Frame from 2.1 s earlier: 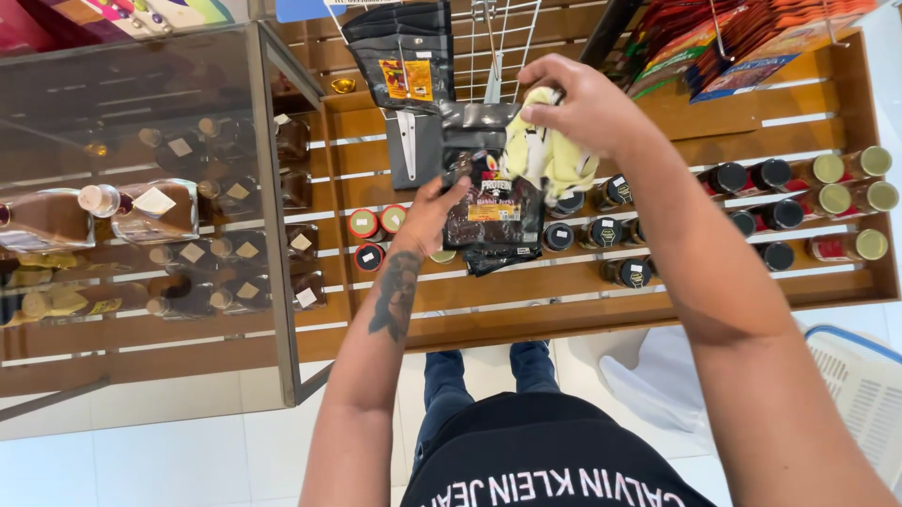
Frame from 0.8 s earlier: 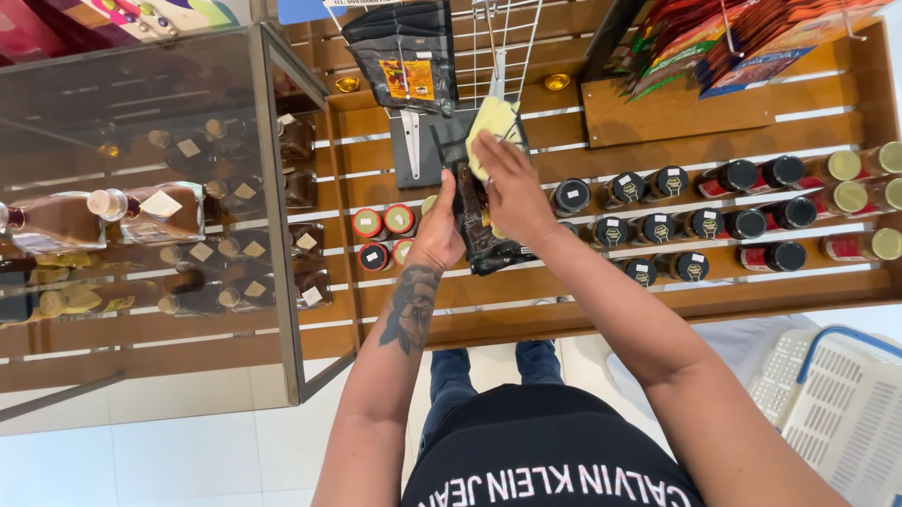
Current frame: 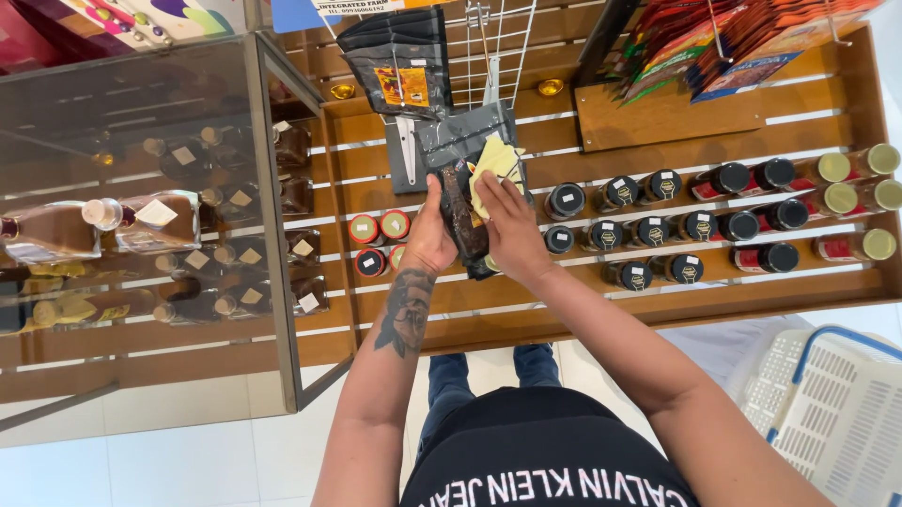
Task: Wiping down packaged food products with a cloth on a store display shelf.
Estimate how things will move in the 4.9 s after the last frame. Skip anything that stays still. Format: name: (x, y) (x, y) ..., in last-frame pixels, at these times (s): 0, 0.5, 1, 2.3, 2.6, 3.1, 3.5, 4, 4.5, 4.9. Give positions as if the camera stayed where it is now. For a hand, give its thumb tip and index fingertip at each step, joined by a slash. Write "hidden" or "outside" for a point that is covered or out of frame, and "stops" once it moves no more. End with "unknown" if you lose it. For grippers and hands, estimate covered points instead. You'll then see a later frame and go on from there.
yellow cloth: (495, 169) (470, 173) (549, 217) (499, 156) (468, 209) (506, 256) (535, 251) (540, 258) (552, 260) (560, 256)
black protein pouch with rabbit logo: (474, 179) (483, 173) (475, 180) (465, 192) (447, 174) (480, 189) (505, 192) (499, 186) (494, 185) (488, 195)
left hand: (428, 170)/(465, 179) (430, 174)/(462, 183) (428, 175)/(451, 181) (419, 179)/(474, 188) (426, 181)/(450, 181) (469, 203)/(456, 195) (470, 222)/(460, 220) (476, 232)/(459, 235) (475, 231)/(456, 234) (467, 232)/(448, 236)
right hand: (488, 216)/(475, 182) (468, 227)/(445, 194) (546, 181)/(544, 163) (478, 187)/(470, 149) (448, 240)/(446, 202) (506, 227)/(502, 193) (540, 223)/(544, 201) (529, 225)/(540, 211) (544, 223)/(542, 199) (558, 216)/(559, 197)

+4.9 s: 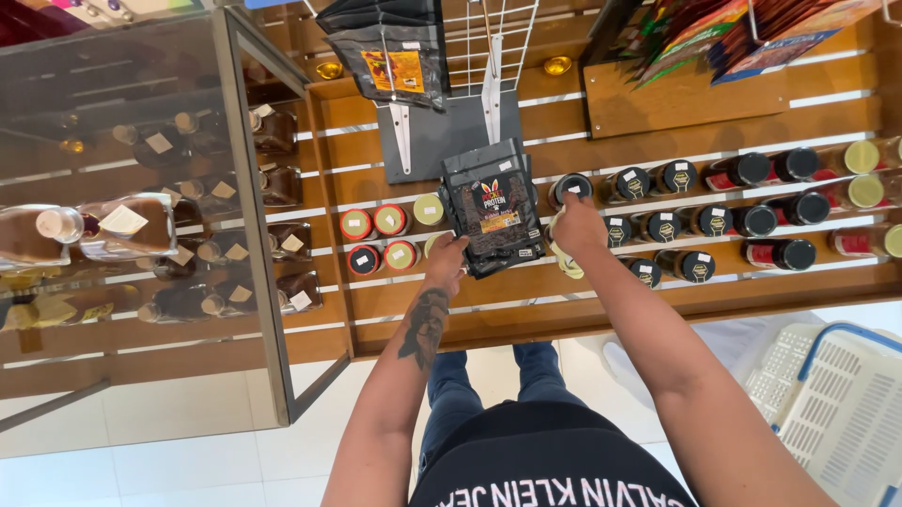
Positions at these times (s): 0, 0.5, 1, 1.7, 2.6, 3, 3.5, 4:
yellow cloth: (565, 256) (504, 216) (445, 132) (448, 125) (465, 182) (474, 157) (460, 186) (455, 181)
black protein pouch with rabbit logo: (492, 201) (487, 228) stops
black pouch with orange label: (390, 65) (390, 65) (399, 67) (401, 97) (409, 166) (418, 189) (427, 166) (417, 155)
left hand: (468, 233)/(449, 235) (425, 179)/(415, 173) (366, 90)/(338, 75) (353, 73)/(350, 71) (384, 175)/(372, 159) (394, 188)/(398, 184) (395, 183)/(415, 177) (372, 170)/(411, 167)
right hand: (564, 215)/(566, 194) (493, 170)/(499, 146) (439, 95)/(455, 38) (445, 83)/(453, 68) (458, 120)/(465, 115) (498, 105)/(498, 90) (438, 233)/(422, 190) (416, 250)/(409, 201)

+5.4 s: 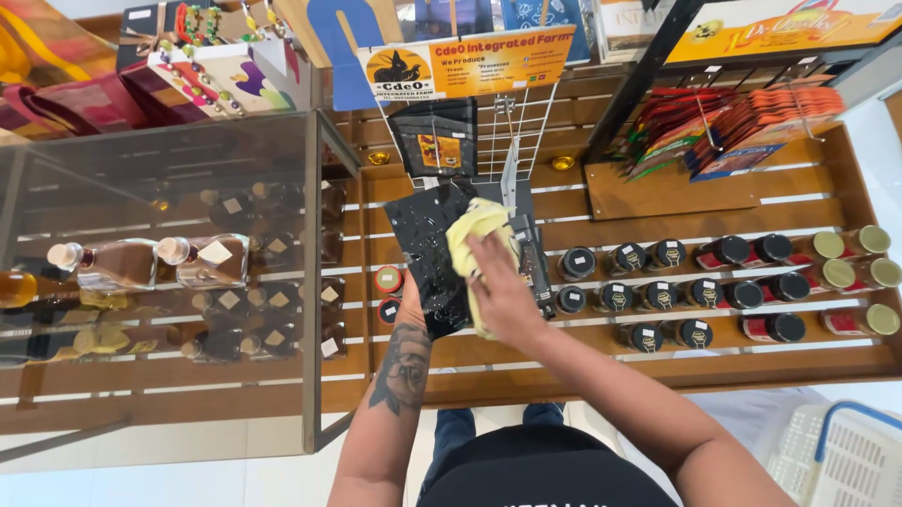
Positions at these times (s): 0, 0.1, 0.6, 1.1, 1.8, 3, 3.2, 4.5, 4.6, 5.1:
yellow cloth: (479, 239) (459, 256) (454, 311) (504, 336) (488, 337) (477, 194) (474, 188) (492, 229) (492, 231) (498, 220)
black pouch with orange label: (434, 253) (442, 245) (434, 257) (465, 291) (431, 299) (420, 286) stops
black pouch with orange label: (437, 144) (437, 144) (437, 144) (437, 144) (437, 144) (437, 144) (437, 145) (445, 217) (443, 223) (446, 236)
left hand: (411, 275)/(437, 274) (409, 274)/(436, 274) (415, 255)/(451, 258) (442, 303)/(429, 304) (405, 333)/(401, 324) (408, 171)/(385, 152) (413, 154)/(389, 129) (419, 212)/(416, 209) (416, 216)/(416, 214) (405, 230)/(433, 226)
right hand: (473, 276)/(465, 233) (450, 304)/(437, 259) (444, 302)/(451, 272) (489, 316)/(514, 295) (482, 317)/(495, 308) (476, 164)/(490, 136) (474, 156)/(485, 128) (488, 181)/(491, 180) (488, 182)/(492, 179) (498, 218)/(502, 175)

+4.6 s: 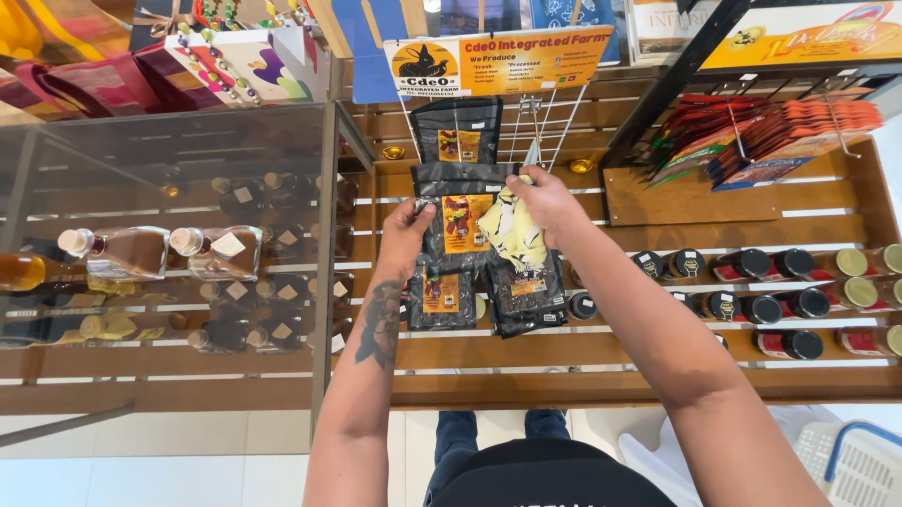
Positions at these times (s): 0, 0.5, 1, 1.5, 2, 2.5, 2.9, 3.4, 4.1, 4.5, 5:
yellow cloth: (512, 228) (523, 218) (487, 232) (492, 268) (555, 289) (511, 305) (502, 245) (496, 242) (483, 339) (513, 325) (511, 338)
black pouch with orange label: (462, 217) (464, 230) (491, 224) (466, 235) (478, 250) (469, 254) (460, 260) (448, 257) (458, 268) (474, 285) (446, 290)
left hand: (435, 208)/(434, 206) (423, 222)/(452, 220) (427, 230)/(479, 229) (409, 224)/(470, 232) (427, 233)/(469, 238) (459, 236)/(454, 209) (431, 245)/(472, 241) (419, 243)/(454, 237) (454, 261)/(450, 251) (452, 301)/(440, 295) (415, 310)/(409, 297)
right hand: (512, 178)/(516, 174) (523, 217)/(530, 172) (466, 284)/(449, 246) (476, 314)/(461, 274) (539, 263)/(540, 236) (495, 293)/(492, 252) (488, 275)/(482, 238) (487, 244)/(492, 209) (478, 307)/(471, 271) (503, 298)/(506, 275) (487, 306)/(481, 293)

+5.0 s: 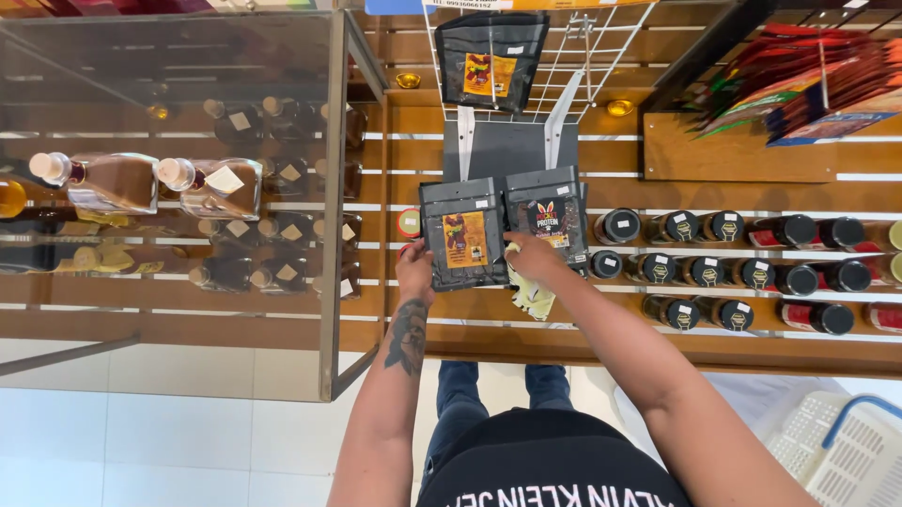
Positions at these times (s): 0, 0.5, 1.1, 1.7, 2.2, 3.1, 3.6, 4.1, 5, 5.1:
yellow cloth: (530, 289) (527, 285) (546, 253) (532, 143) (525, 112) (532, 141) (548, 175) (554, 197) (494, 170) (495, 179)
black pouch with orange label: (464, 234) (459, 221) (473, 272) stops
black pouch with orange label: (488, 68) (488, 68) (488, 68) (488, 68) (494, 49) (497, 95) (495, 148) (489, 188) (500, 169) (483, 166)
left hand: (430, 252)/(424, 239) (433, 249)/(422, 234) (443, 219)/(436, 205) (447, 93)/(436, 74) (460, 60)/(439, 25) (461, 103)/(434, 81) (477, 151)/(467, 139) (458, 180)/(460, 175) (429, 165)/(480, 165) (434, 167)/(469, 162)
right hand: (507, 254)/(502, 240) (507, 254)/(506, 237) (536, 219)/(538, 207) (536, 102)/(555, 70) (528, 70)/(554, 28) (536, 85)/(533, 83) (544, 125)/(546, 118) (547, 149)/(545, 137) (455, 227)/(451, 177) (467, 229)/(455, 183)

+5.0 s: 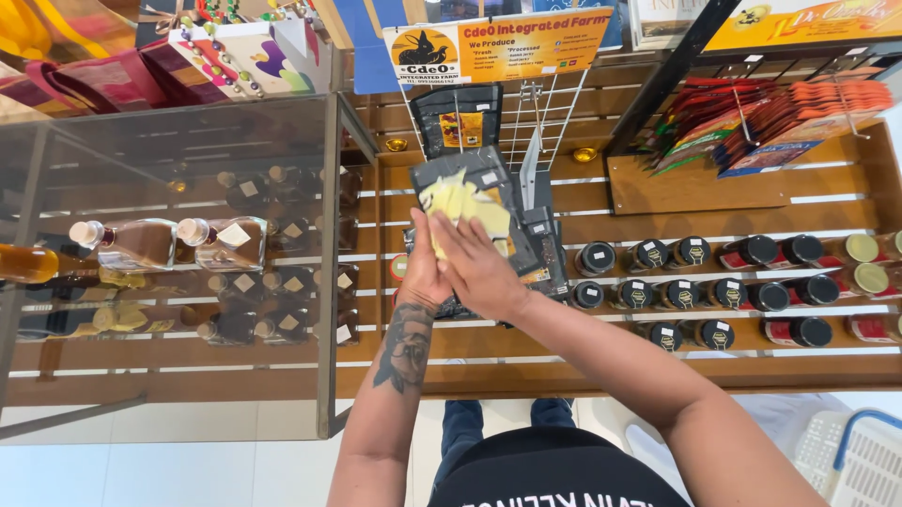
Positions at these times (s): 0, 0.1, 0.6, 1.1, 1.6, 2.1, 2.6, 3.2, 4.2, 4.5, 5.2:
yellow cloth: (467, 211) (470, 220) (524, 203) (533, 238) (556, 247) (477, 253) (483, 199) (477, 274) (519, 318) (517, 319) (523, 305)
black pouch with orange label: (475, 211) (460, 210) (458, 211) (466, 208) (481, 217) (448, 211) (441, 217) (453, 220) (466, 262) (454, 267) (440, 270)
left hand: (412, 213)/(457, 209) (417, 214)/(447, 208) (424, 200)/(444, 195) (426, 202)/(447, 197) (434, 204)/(451, 202) (434, 194)/(470, 213) (424, 222)/(455, 221) (438, 217)/(452, 205) (440, 289)/(435, 277) (431, 297)/(418, 281) (420, 290)/(407, 277)
right hand: (438, 263)/(429, 220) (449, 265)/(435, 226) (520, 204)/(512, 170) (534, 220)/(529, 195) (530, 230)/(535, 193) (480, 266)/(467, 227) (470, 253)/(444, 215) (472, 255)/(466, 222) (497, 272)/(502, 263) (489, 281)/(491, 273) (498, 270)/(499, 264)

